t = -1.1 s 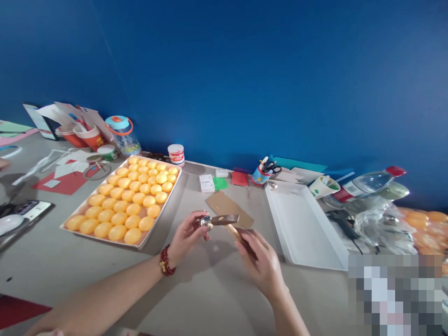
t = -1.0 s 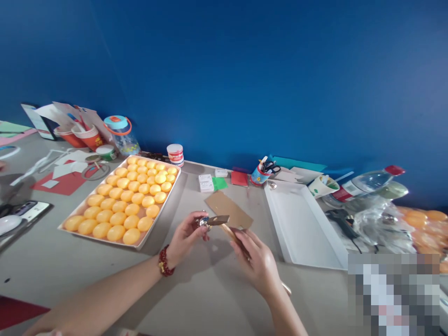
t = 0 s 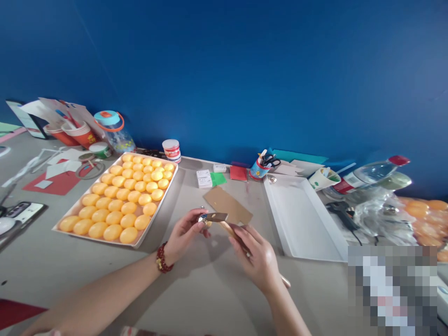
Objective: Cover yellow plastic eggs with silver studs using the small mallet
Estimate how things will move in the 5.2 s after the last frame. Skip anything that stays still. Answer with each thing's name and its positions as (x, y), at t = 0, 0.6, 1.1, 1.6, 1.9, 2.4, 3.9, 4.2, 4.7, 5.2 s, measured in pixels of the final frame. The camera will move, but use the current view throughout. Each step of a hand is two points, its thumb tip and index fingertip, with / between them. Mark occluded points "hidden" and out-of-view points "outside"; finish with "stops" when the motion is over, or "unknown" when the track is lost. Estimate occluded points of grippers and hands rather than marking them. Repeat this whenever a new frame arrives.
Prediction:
yellow egg with silver studs: (205, 220) (205, 221) (205, 229) (206, 230) (209, 244) (206, 247) (213, 245) (214, 242) (211, 252) (210, 292)
small wooden-handled mallet: (246, 247) (246, 245) (267, 243) (262, 242) stops
left hand: (202, 222)/(207, 212) (202, 221)/(207, 212) (201, 224)/(207, 222) (201, 221)/(212, 222) (205, 226)/(216, 238) (209, 244)/(213, 238) (210, 238)/(219, 232) (211, 232)/(220, 232) (212, 236)/(223, 249) (215, 284)/(225, 289)
right hand: (235, 238)/(229, 227) (236, 237)/(231, 227) (251, 225)/(246, 214) (241, 225)/(239, 214) (208, 253)/(209, 232) (202, 254)/(204, 238) (207, 251)/(210, 234) (206, 250)/(211, 230) (226, 233)/(221, 227) (195, 221)/(194, 223)

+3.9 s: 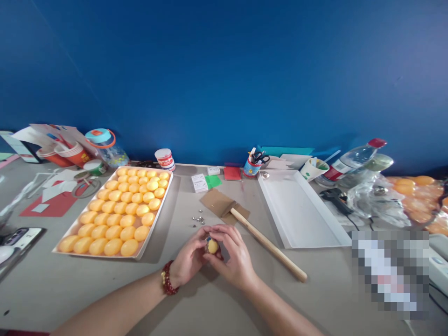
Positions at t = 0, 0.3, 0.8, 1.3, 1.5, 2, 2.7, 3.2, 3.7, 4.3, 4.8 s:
yellow egg with silver studs: (213, 246) (213, 243) (212, 253) (213, 292) (212, 290) (215, 292) (214, 287) (208, 247) (209, 241) (210, 239) (209, 237)
left hand: (210, 239)/(217, 233) (209, 233)/(218, 232) (210, 237)/(223, 249) (216, 283)/(228, 288) (213, 282)/(228, 282) (213, 286)/(226, 286) (213, 281)/(226, 279) (206, 237)/(215, 234) (206, 234)/(214, 232) (207, 233)/(214, 231) (204, 226)/(214, 229)
right hand: (207, 253)/(209, 236) (207, 252)/(210, 231) (224, 232)/(219, 228) (195, 226)/(194, 227) (196, 226)/(195, 227) (208, 222)/(206, 224) (208, 226)/(205, 229) (218, 223)/(214, 225) (222, 229)/(220, 231) (224, 227)/(226, 231) (222, 233)/(223, 237)

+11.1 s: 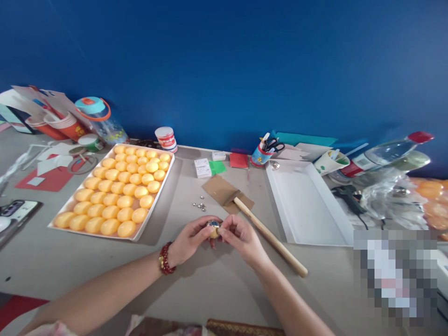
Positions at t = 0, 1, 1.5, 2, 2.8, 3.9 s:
yellow egg with silver studs: (214, 229) (209, 224) (205, 216) (205, 215) (204, 217) (200, 219)
small wooden-handled mallet: (265, 231) (271, 231) (255, 241) (249, 238) stops
left hand: (213, 227)/(221, 223) (207, 219)/(216, 218) (202, 208)/(212, 208) (202, 208)/(212, 209) (201, 207)/(212, 210) (212, 223)/(208, 216)
right hand: (218, 228)/(224, 233) (257, 216)/(250, 211) (241, 229)/(235, 224) (238, 229)/(231, 226) (239, 229)/(233, 226) (241, 233)/(233, 228)

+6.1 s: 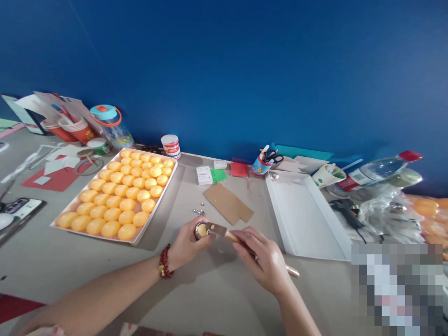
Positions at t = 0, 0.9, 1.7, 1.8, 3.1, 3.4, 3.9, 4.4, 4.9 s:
yellow egg with silver studs: (202, 231) (204, 229) (209, 251) (209, 253) (211, 241) (212, 239) (213, 235) stops
small wooden-handled mallet: (251, 248) (264, 243) stops
silver stud: hidden hidden hidden (202, 204) (222, 233) (223, 234) (219, 238) stops
left hand: (215, 234)/(208, 232) (208, 235)/(214, 226) (216, 270)/(217, 246) (218, 270)/(216, 247) (217, 254)/(223, 234) (217, 251)/(217, 232) (217, 245)/(218, 227) stops
right hand: (239, 243)/(231, 237) (247, 222)/(247, 219) (208, 205)/(203, 205) (207, 204)/(203, 205) (224, 233)/(224, 229) (226, 232)/(227, 234) (222, 237)/(223, 241) stops

